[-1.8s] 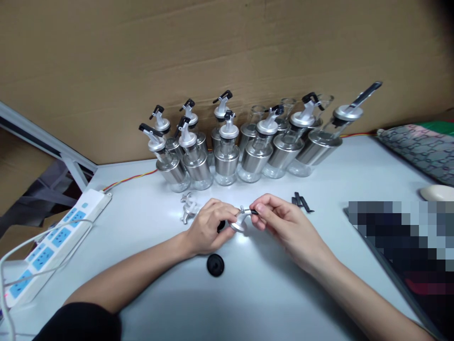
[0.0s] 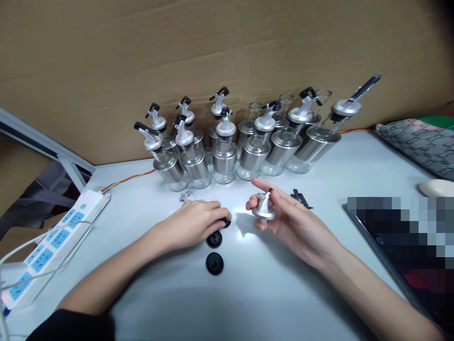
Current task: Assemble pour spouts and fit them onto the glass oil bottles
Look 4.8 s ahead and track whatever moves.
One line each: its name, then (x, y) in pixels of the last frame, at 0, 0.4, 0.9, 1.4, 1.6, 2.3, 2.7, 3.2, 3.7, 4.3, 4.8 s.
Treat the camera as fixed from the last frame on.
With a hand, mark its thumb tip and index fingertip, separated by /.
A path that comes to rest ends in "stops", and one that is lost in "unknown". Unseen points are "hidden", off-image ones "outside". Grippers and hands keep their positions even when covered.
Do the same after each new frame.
silver pour spout body: (263, 208) (273, 207) (267, 202) (264, 199) (255, 201) (251, 206) (250, 211) (244, 212) (244, 214) (242, 218) (237, 210)
black ribbed rubber stopper: (225, 223) (241, 211) (240, 214) (240, 213) (241, 215) (239, 215) (243, 217) (237, 216) (235, 218) (234, 221) (237, 217)
left hand: (225, 223)/(228, 224) (236, 221)/(238, 218) (234, 223)/(235, 222) (233, 222)/(236, 218) (234, 225)/(238, 222) (233, 223)/(235, 221) (233, 223)/(236, 220) (228, 226)/(238, 201) (228, 227)/(245, 207) (228, 229)/(244, 211) (236, 229)/(242, 205)
right hand: (270, 191)/(253, 184) (276, 181)/(255, 181) (272, 186)/(259, 184) (268, 189)/(261, 185) (260, 195)/(259, 189) (257, 201)/(255, 197) (257, 202)/(256, 204) (249, 205)/(254, 208) (246, 207)/(251, 210) (245, 212)/(249, 214) (241, 226)/(232, 211)

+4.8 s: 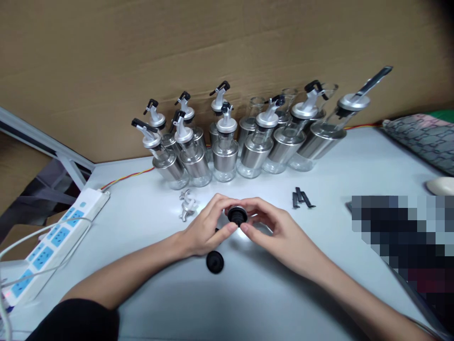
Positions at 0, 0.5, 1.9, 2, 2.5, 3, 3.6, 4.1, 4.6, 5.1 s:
silver pour spout body: (238, 208) (233, 209) (235, 218) (236, 218) (236, 205) (230, 204) (234, 206) (233, 210) (235, 215) (233, 231)
small black spout tip cap: hidden hidden hidden hidden (233, 191) (231, 193) (236, 197) (234, 201) (237, 207) (243, 218)
black ribbed rubber stopper: (238, 216) (235, 218) (238, 228) (238, 227) (234, 218) (223, 215) hidden hidden hidden (222, 233)
black spout flip lever: (295, 200) (295, 200) (295, 200) (295, 200) (295, 200) (295, 201) (252, 221) (241, 229) (241, 224) (245, 228)
left hand: (236, 228)/(243, 204) (234, 227)/(228, 219) (236, 235)/(227, 233) (237, 234)/(229, 232) (236, 227)/(243, 212) (225, 218)/(237, 215) (223, 219)/(238, 221) (242, 233)/(237, 225) (244, 237)/(234, 230) (245, 258)/(239, 228)
right hand: (241, 225)/(232, 210) (239, 226)/(235, 211) (247, 236)/(242, 224) (246, 234)/(242, 224) (242, 221)/(240, 215) (296, 207)/(294, 204) (260, 224)/(263, 234) (250, 228)/(253, 241) (246, 220)/(242, 216) (247, 219)/(244, 219)

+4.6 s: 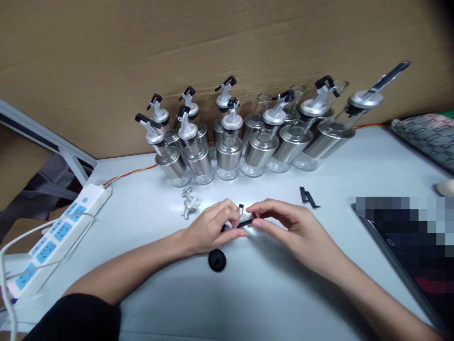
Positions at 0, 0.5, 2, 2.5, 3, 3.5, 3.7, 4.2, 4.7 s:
silver pour spout body: (240, 214) (237, 229) (234, 231) (234, 240) (232, 246) (231, 231) stops
small black spout tip cap: (241, 206) (247, 217) hidden hidden hidden hidden hidden hidden hidden
black spout flip lever: (246, 223) (251, 228) (243, 231) (241, 240) (236, 246) (239, 230) stops
left hand: (248, 236)/(238, 229) (249, 257)/(243, 227) (248, 253)/(250, 213) (243, 248)/(256, 222) (237, 245)/(257, 229) (247, 250)/(246, 211) (248, 250)/(245, 210) (250, 246)/(245, 214) (251, 249)/(246, 219)
right hand: (251, 219)/(246, 215) (251, 218)/(248, 218) (245, 231)/(251, 232) (244, 234)/(249, 236) (240, 239)/(250, 240) (245, 228)/(245, 224) (243, 230)/(247, 224) (241, 230)/(247, 225) (243, 224)/(247, 220)

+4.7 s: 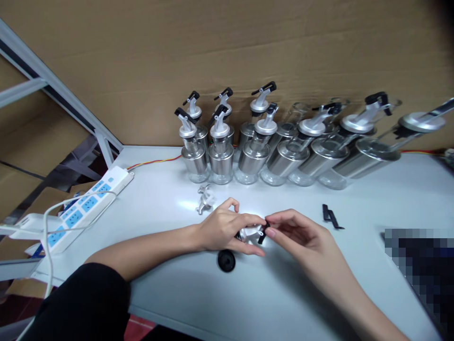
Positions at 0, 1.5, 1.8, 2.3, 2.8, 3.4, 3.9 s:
silver pour spout body: (249, 233) (251, 232) (251, 233) (249, 242) (247, 242) (248, 245) (248, 247)
black spout flip lever: (263, 233) (263, 231) (263, 233) (263, 244) (260, 244) (260, 245) (261, 248)
left hand: (265, 255)/(264, 224) (268, 257)/(268, 215) (269, 258)/(265, 220) (269, 273)/(250, 241) (264, 279)/(250, 243) (263, 268)/(254, 247) (257, 260)/(253, 248)
right hand: (263, 228)/(265, 226) (267, 230)/(263, 225) (263, 231)/(265, 233) (262, 246)/(269, 239) (257, 245)/(272, 243) (256, 248)/(256, 237) (255, 253)/(257, 246)

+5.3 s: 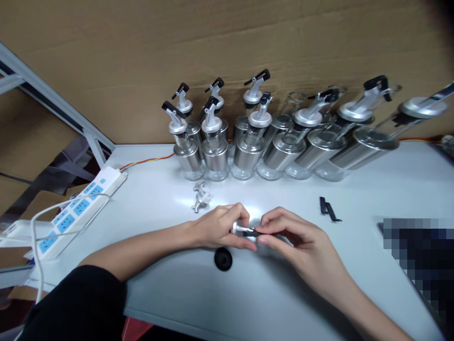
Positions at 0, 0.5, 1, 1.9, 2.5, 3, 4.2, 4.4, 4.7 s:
silver pour spout body: (241, 229) (241, 231) (239, 231) (244, 229) (246, 217) (249, 214) hidden hidden hidden
black ribbed rubber stopper: hidden hidden hidden (235, 222) (238, 210) (241, 206) hidden hidden hidden
black spout flip lever: (250, 233) (251, 235) (250, 234) (259, 242) (262, 232) (265, 233) (325, 62) (302, 84) (368, 4)
glass oil bottle with steel sleeve: (281, 126) (281, 126) (281, 126) (281, 126) (281, 126) (281, 126) (281, 126) (275, 123) (299, 90)
left hand: (256, 254)/(240, 226) (257, 250)/(243, 230) (246, 235)/(244, 231) (257, 261)/(254, 222) (256, 235)/(252, 205) (256, 235)/(252, 204) (251, 226)/(256, 225) (251, 225)/(256, 225) (250, 224)/(259, 219)
right hand: (255, 235)/(258, 240) (256, 235)/(259, 241) (253, 236)/(261, 243) (257, 245)/(260, 240) (260, 239)/(259, 224) (261, 237)/(263, 227) (308, 94)/(303, 92) (295, 105)/(290, 105) (316, 43)/(321, 46)

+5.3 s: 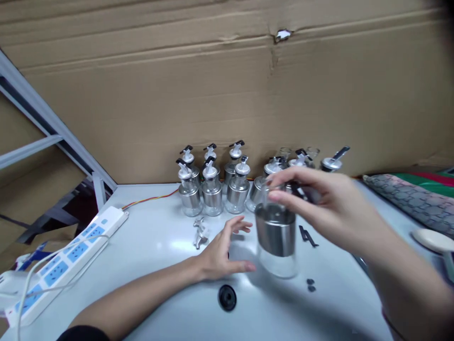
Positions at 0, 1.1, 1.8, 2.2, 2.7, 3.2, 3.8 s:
silver pour spout body: hidden (274, 193) (270, 201) (269, 201) (267, 203) (291, 196) (262, 151)
black ribbed rubber stopper: hidden (267, 201) (266, 207) (265, 208) (262, 213) (287, 206) (260, 158)
black spout flip lever: (300, 192) hidden hidden hidden (274, 192) (270, 166) (266, 143)
glass oil bottle with steel sleeve: (276, 230) (251, 238) (252, 240) (251, 239) (251, 235) (271, 222) (256, 173)
left hand: (257, 271)/(243, 218) (261, 269)/(248, 241) (261, 272)/(248, 243) (263, 272)/(246, 246) (259, 265)/(246, 230) (248, 248)/(246, 227) (246, 246)/(247, 236)
right hand: (272, 188)/(276, 189) (274, 159)/(271, 169) (267, 177)/(260, 181) (262, 184)/(261, 190) (256, 221)/(255, 192) (283, 209)/(278, 195) (277, 180)/(269, 176)

